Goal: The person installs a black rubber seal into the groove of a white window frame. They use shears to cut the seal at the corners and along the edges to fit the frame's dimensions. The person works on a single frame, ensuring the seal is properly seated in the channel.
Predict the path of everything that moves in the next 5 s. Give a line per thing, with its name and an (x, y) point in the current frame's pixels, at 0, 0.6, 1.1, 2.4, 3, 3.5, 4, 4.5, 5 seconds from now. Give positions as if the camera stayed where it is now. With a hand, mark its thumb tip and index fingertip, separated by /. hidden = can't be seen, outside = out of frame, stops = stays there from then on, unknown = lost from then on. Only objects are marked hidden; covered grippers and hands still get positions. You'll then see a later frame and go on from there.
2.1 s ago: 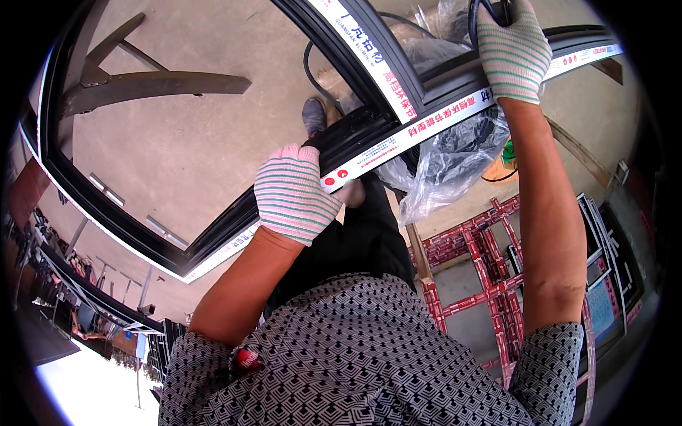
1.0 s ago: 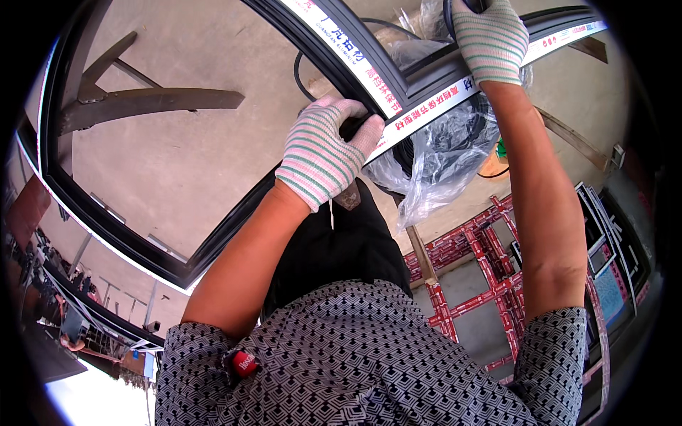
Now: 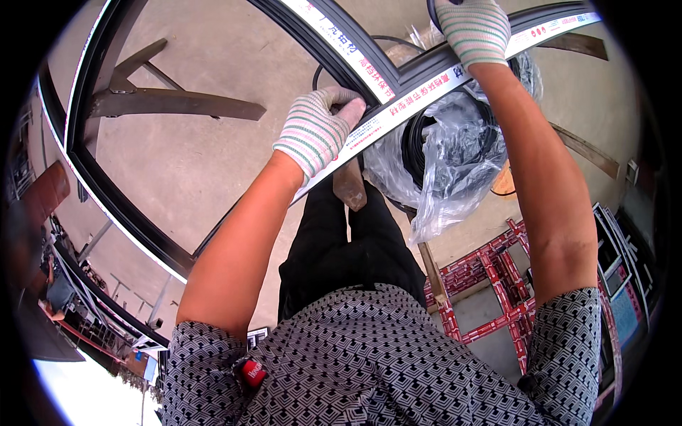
shears with dark blue handles: (435, 9) outside outside (301, 194) (231, 212) (220, 216) (214, 216) stops
white window frame with black seal: (341, 45) (338, 26) outside (159, 11) outside (91, 57) (91, 70) (95, 61) (92, 61)
left hand: (358, 106)/(352, 107) (267, 164)/(267, 175) (279, 153)/(278, 165) (178, 231)/(167, 224) (233, 263)/(239, 255) (243, 262)/(250, 252) stops
right hand: outside outside outside (284, 201)/(292, 193) (233, 228)/(244, 197) (222, 240)/(227, 198) (219, 238)/(222, 199) (213, 243)/(222, 203) (214, 230)/(217, 207)

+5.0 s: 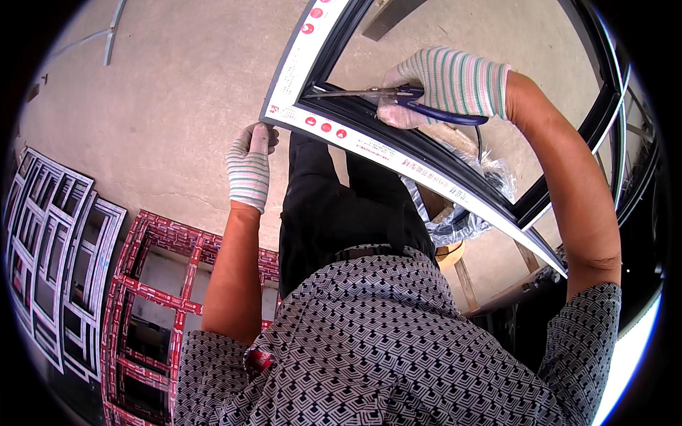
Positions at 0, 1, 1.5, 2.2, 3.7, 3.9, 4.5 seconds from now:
shears with dark blue handles: (388, 93) (392, 96) (393, 97) (389, 99) (395, 98) (392, 96) (375, 87)
white window frame with black seal: (612, 75) (618, 83) (616, 87) (616, 93) (612, 110) (612, 114) (608, 122)
right hand: (395, 114)/(399, 96) (382, 116)/(409, 100) (397, 97)/(397, 88) (381, 99)/(390, 91) (408, 95)/(398, 80) (398, 87)/(397, 80) (381, 68)/(400, 77)

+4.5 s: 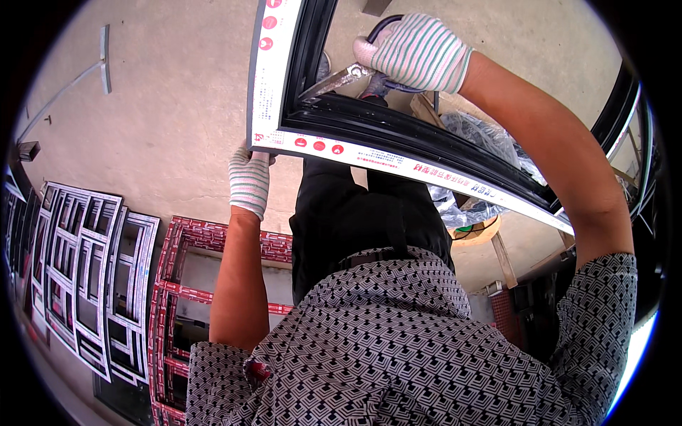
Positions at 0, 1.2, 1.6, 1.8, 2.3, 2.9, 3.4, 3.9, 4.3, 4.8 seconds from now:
shears with dark blue handles: (359, 71) (378, 99) (393, 94) (389, 90) (392, 94) (396, 95) (395, 97) (391, 104) (394, 107) (389, 106)
left hand: (262, 139)/(264, 134) (269, 138)/(274, 138) (270, 140)/(276, 139) (270, 141)/(278, 144) (271, 141)/(279, 145) (275, 140)/(283, 144) (273, 141)/(281, 144) (273, 143)/(279, 144) (271, 142)/(276, 143) (263, 140)/(270, 140)
right hand: (358, 50)/(386, 55) (385, 93)/(380, 86) (403, 92)/(399, 82) (401, 90)/(393, 79) (382, 103)/(401, 86) (390, 106)/(400, 92) (378, 121)/(398, 92) (394, 106)/(401, 91) (405, 96)/(392, 87) (411, 93)/(402, 82)

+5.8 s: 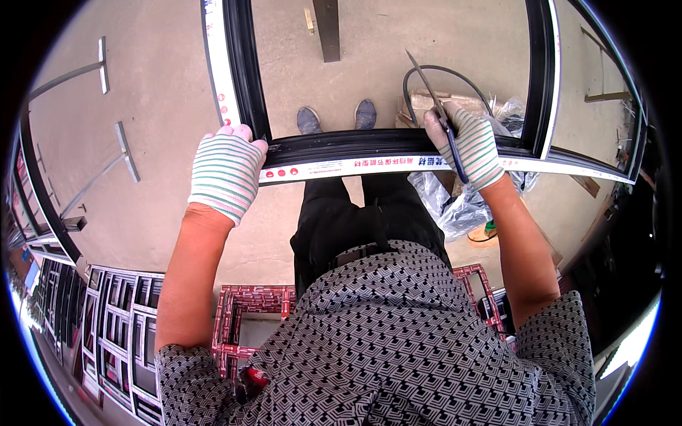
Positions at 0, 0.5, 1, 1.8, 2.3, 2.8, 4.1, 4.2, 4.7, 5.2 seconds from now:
shears with dark blue handles: (442, 115) (456, 136) (473, 133) (469, 153) (475, 146) (495, 146) (502, 155) (503, 156) (508, 152) (509, 156)
white window frame with black seal: (543, 32) (573, 39) hidden (571, 57) (575, 20) outside hidden outside hidden outside
left hand: (257, 157)/(255, 151) (229, 163)/(233, 158) (217, 170)/(220, 164) (229, 57)/(215, 43) (240, 26)/(210, 41) (218, 30)/(179, 54) (193, 47)/(160, 73) stops
right hand: (425, 116)/(434, 111) (447, 138)/(447, 141) (462, 128)/(458, 130) (464, 144)/(448, 148) (489, 135)/(472, 131) (504, 141)/(488, 127) (515, 152)/(494, 131) (514, 152)/(495, 131) (519, 149)/(505, 132) (518, 156)/(507, 136)

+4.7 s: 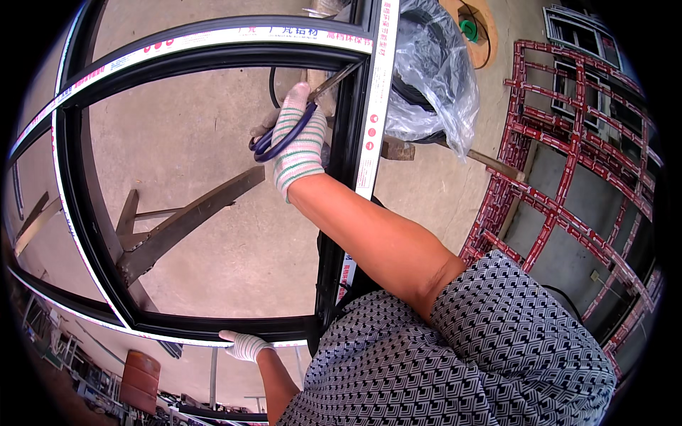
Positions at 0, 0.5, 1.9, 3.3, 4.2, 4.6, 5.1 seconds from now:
shears with dark blue handles: (311, 101) (317, 98) (320, 85) (322, 90) (317, 87) (318, 89) (340, 95)
white window frame with black seal: (72, 98) (74, 95) (78, 85) (83, 81) stops
left hand: (217, 331)/(228, 339) (219, 330)/(230, 337) (215, 325)/(213, 338) (323, 110)/(306, 83) (317, 104)/(305, 76) (314, 104)/(304, 77) (340, 113)/(304, 87)
right hand: (306, 82)/(281, 108) (316, 81)/(288, 104) (319, 70)/(293, 83) (309, 80)/(290, 84) (310, 69)/(289, 75) (313, 69)/(290, 74) (323, 74)/(285, 84)

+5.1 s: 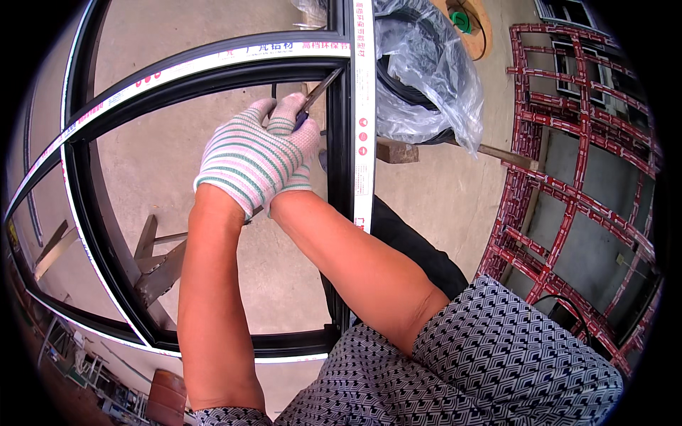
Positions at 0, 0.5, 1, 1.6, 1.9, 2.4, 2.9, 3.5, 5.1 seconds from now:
shears with dark blue handles: (305, 109) (312, 118) (318, 129) (301, 141) (356, 129) (393, 131) (390, 129) (385, 126) (384, 128)
left hand: (304, 127)/(271, 108) (328, 136)/(282, 126) (330, 149)/(292, 131) (287, 140)/(283, 139) (315, 89)/(306, 74) (332, 86)/(334, 71) (334, 79)/(328, 73) (331, 73)/(327, 73) (331, 86)/(326, 82)
right hand: (284, 93)/(252, 109) (295, 105)/(274, 133) (296, 122)/(278, 152) (281, 149)/(278, 153) (335, 129)/(320, 155) (375, 133)/(355, 152) (370, 134)/(352, 154) stops

